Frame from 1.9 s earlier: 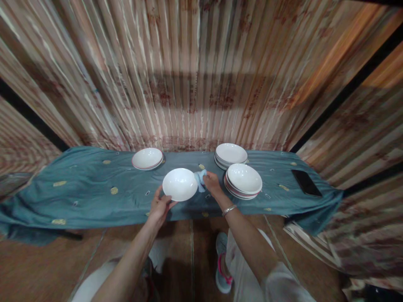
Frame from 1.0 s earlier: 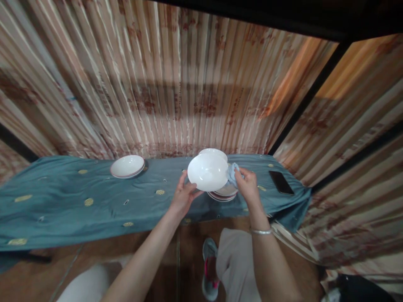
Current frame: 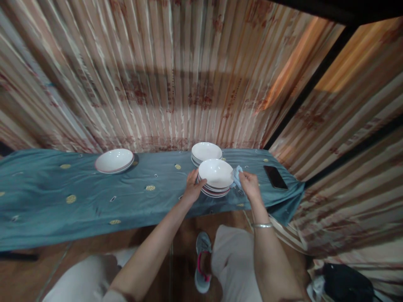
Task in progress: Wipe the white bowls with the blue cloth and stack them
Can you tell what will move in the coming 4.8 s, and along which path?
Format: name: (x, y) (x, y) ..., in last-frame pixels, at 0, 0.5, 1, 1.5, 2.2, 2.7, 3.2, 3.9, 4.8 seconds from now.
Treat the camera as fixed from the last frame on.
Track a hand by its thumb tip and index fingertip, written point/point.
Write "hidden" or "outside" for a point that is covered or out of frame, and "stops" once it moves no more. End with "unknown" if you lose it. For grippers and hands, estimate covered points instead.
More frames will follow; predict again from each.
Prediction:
blue cloth: (237, 176) (239, 176) (234, 170) (164, 187) (123, 181) (123, 181) (116, 192) (156, 190) (130, 194)
small white bowl with red rim and pattern: (114, 159) (114, 159) (114, 159) (114, 159) (114, 159) (111, 164) (111, 169) (144, 185) (145, 184)
left hand: (207, 178)/(201, 168) (206, 181)/(202, 171) (209, 180)/(200, 169) (164, 181)/(159, 173) (117, 183)/(111, 176) (112, 180)/(112, 176) (96, 177)/(111, 174) (132, 186)/(137, 182) (131, 186)/(136, 181)
right hand: (238, 170)/(237, 180) (241, 169)/(238, 178) (241, 160)/(232, 165) (164, 177)/(161, 186) (123, 177)/(124, 168) (120, 173)/(123, 175) (119, 185)/(117, 183) (159, 185)/(158, 181) (135, 197)/(126, 194)

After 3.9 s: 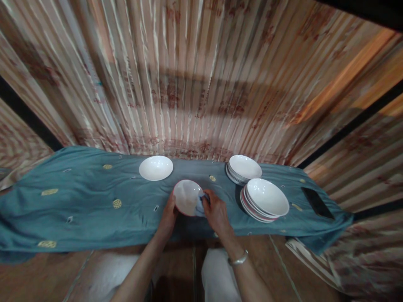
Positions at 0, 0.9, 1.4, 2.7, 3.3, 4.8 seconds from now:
blue cloth: (201, 204) (176, 205) (182, 186) (182, 184) (202, 183) (181, 208)
right hand: (204, 199)/(201, 194) (181, 209)/(172, 205) (187, 186)/(181, 182) (182, 200)/(177, 186) (200, 192)/(195, 183) (184, 210)/(176, 207)

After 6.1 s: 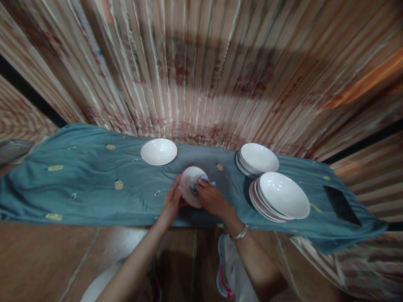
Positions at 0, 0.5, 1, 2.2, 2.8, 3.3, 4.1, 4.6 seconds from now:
blue cloth: (200, 184) (186, 195) (184, 187) (186, 197) (180, 182) (186, 174) (207, 180) (209, 184)
right hand: (199, 192)/(193, 190) (191, 198)/(187, 204) (187, 195)/(180, 186) (191, 200)/(185, 200) (185, 189)/(177, 177) (190, 178)/(184, 168) (209, 178)/(210, 181) (211, 185)/(211, 186)

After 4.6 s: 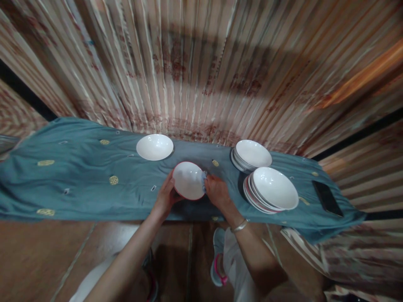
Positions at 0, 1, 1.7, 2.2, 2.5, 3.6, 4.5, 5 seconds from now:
blue cloth: (204, 180) (180, 193) (179, 196) (196, 191) (199, 187) (179, 185) (201, 175) (189, 175)
right hand: (206, 180)/(206, 181) (185, 194)/(177, 185) (181, 191)/(173, 187) (198, 195)/(193, 196) (201, 186)/(198, 186) (180, 190)/(172, 186) (195, 184)/(187, 180) (183, 186)/(177, 179)

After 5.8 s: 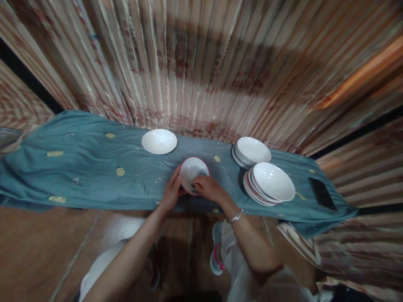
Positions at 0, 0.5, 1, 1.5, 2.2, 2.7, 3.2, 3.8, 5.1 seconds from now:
blue cloth: (196, 184) (208, 166) (191, 162) (186, 183) (203, 167) (193, 167) (187, 186) (209, 169) (212, 172)
small white bowl with red rim and pattern: (194, 175) (193, 176) (192, 176) (193, 173) (192, 175) (194, 175) (191, 173) (191, 174) (186, 172)
left hand: (183, 174)/(182, 166) (184, 174)/(182, 165) (183, 175)/(181, 165) (182, 174)/(180, 166) (183, 174)/(181, 166) (183, 175)/(180, 166) (179, 173)/(178, 166) (177, 171)/(177, 165) (192, 189)/(195, 189)
right hand: (195, 184)/(193, 188) (200, 175)/(194, 172) (189, 169)/(183, 162) (183, 178)/(180, 182) (195, 177)/(193, 179) (187, 178)/(181, 172) (187, 186)/(186, 190) (207, 172)/(205, 175) (213, 163)/(209, 167)

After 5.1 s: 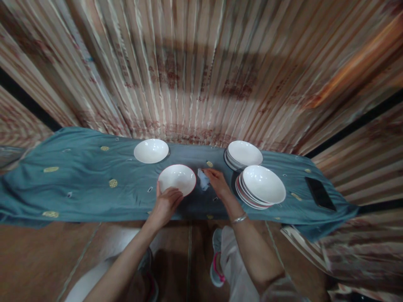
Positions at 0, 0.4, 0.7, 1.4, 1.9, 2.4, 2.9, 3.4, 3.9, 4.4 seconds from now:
blue cloth: (203, 179) (201, 170) (198, 169) (175, 170) (174, 170) (176, 165) (186, 163) (189, 165) (186, 169) (183, 185)
small white bowl with red rim and pattern: (177, 180) (173, 175) (174, 175) (175, 180) (172, 179) (174, 178) (175, 178) (175, 179) (173, 182) (168, 182)
left hand: (183, 197)/(187, 197) (177, 182)/(178, 187) (164, 174)/(166, 177) (168, 175)/(171, 176) (165, 176)/(167, 178) unknown
right hand: (202, 169)/(200, 173) (204, 166)/(204, 165) (201, 164)/(201, 162) (177, 176)/(172, 168) (168, 183)/(160, 173) (178, 171)/(170, 162) (188, 163)/(183, 160) (190, 164)/(187, 163) (188, 170)/(185, 167) (178, 192)/(180, 177)

